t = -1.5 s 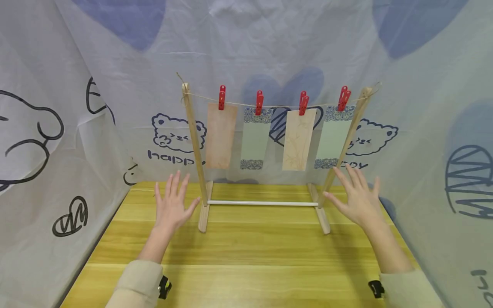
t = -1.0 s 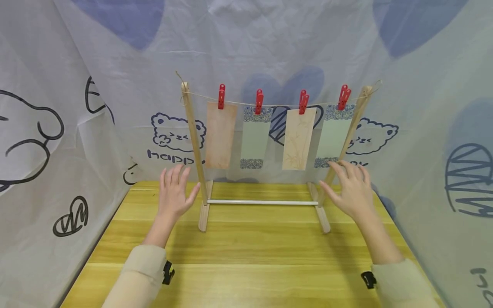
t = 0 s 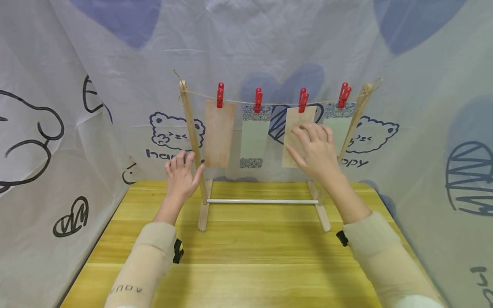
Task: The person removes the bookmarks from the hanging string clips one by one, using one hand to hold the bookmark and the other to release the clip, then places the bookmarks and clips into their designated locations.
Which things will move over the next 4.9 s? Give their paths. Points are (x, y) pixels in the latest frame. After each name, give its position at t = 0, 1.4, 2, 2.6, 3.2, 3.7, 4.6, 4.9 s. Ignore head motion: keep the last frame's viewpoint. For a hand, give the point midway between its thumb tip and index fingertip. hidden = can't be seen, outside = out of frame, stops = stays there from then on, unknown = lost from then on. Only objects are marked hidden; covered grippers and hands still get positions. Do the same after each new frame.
left hand: (200, 160) (208, 149) (210, 148) (211, 149) (210, 151) (208, 153) stops
right hand: (286, 139) (239, 99) (222, 91) (217, 89) (216, 90) (220, 92) stops

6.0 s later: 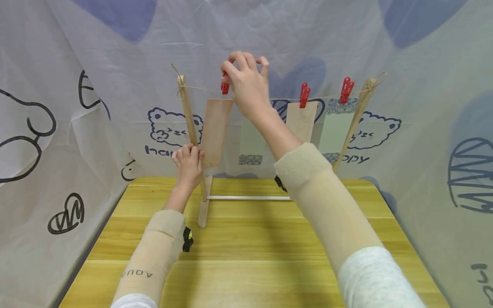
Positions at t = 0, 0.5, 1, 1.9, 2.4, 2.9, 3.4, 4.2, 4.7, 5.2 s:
pale peach bookmark: (216, 133) (214, 135) (209, 139) (193, 148) (182, 159) (174, 169) (167, 179) (152, 198) (141, 210) (135, 222)
red plastic clip: (226, 83) (230, 81) (236, 86) (257, 111) (269, 127) (277, 142) (284, 159) (293, 182) (293, 197) (290, 209)
left hand: (203, 152) (202, 154) (198, 158) (184, 170) (173, 179) (166, 188) (158, 197) (144, 212) (133, 223) (126, 234)
right hand: (223, 79) (228, 76) (233, 82) (253, 110) (265, 126) (272, 141) (278, 158) (286, 181) (286, 193) (282, 202)

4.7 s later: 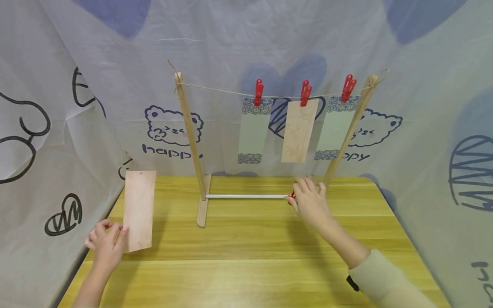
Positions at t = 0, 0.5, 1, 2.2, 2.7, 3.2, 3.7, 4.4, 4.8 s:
pale peach bookmark: (139, 210) (132, 222) (130, 232) (119, 252) (120, 256) (118, 257) (111, 262) (103, 264) (101, 265)
red plastic clip: (293, 196) (290, 208) (293, 219) (301, 246) (299, 247) (298, 247) hidden hidden hidden
left hand: (130, 224) (124, 235) (120, 242) (105, 258) (105, 263) (103, 264) (95, 271) (90, 278) (87, 280)
right hand: (286, 192) (282, 201) (285, 210) (296, 228) stops

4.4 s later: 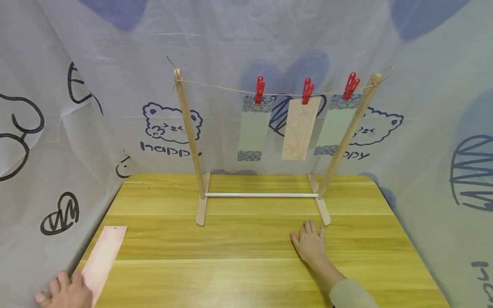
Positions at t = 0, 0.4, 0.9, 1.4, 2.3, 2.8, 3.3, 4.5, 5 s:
right hand: (293, 226) (293, 226) (295, 225) (295, 225) (294, 224) (299, 215) (302, 194) (306, 150) (303, 135)

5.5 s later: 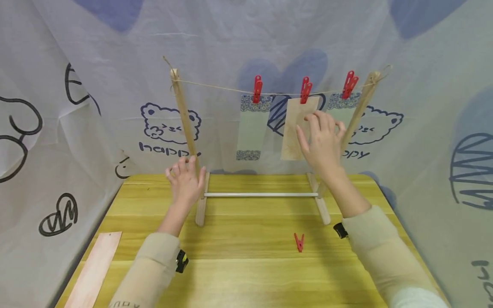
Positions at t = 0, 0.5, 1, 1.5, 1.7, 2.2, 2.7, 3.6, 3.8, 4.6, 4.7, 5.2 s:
left hand: (201, 162) (210, 158) (218, 155) (225, 152) (228, 151) (234, 150) (238, 147) (240, 148) (242, 149) (241, 151) stops
right hand: (297, 124) (289, 114) (280, 103) (270, 95) (268, 93) (262, 87) (258, 84) (255, 83) stops

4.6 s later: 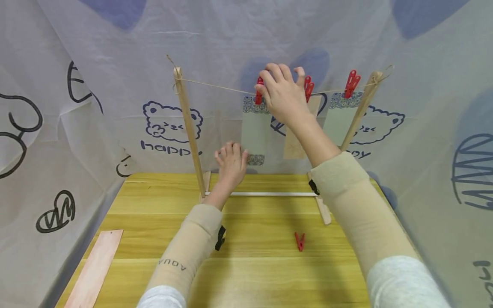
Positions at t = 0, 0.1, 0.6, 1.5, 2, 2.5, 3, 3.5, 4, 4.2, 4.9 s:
green bookmark with blue patterned ends: (256, 130) (256, 130) (255, 130) (255, 129) (255, 130) (254, 131) (251, 132) (248, 132) (246, 136) (244, 137) (235, 143)
red plastic clip: (259, 90) (259, 90) (259, 90) (261, 89) (261, 85) (262, 80) (266, 80) (274, 83) (279, 91) (282, 96) (289, 111)
left hand: (243, 150) (242, 150) (241, 152) (242, 153) (241, 154) (241, 154) (238, 155) (235, 156) (231, 158) (229, 159) (222, 165)
right hand: (256, 84) (256, 84) (256, 84) (256, 85) (257, 81) (259, 75) (263, 76) (271, 82) (276, 92) (281, 94) (288, 111)

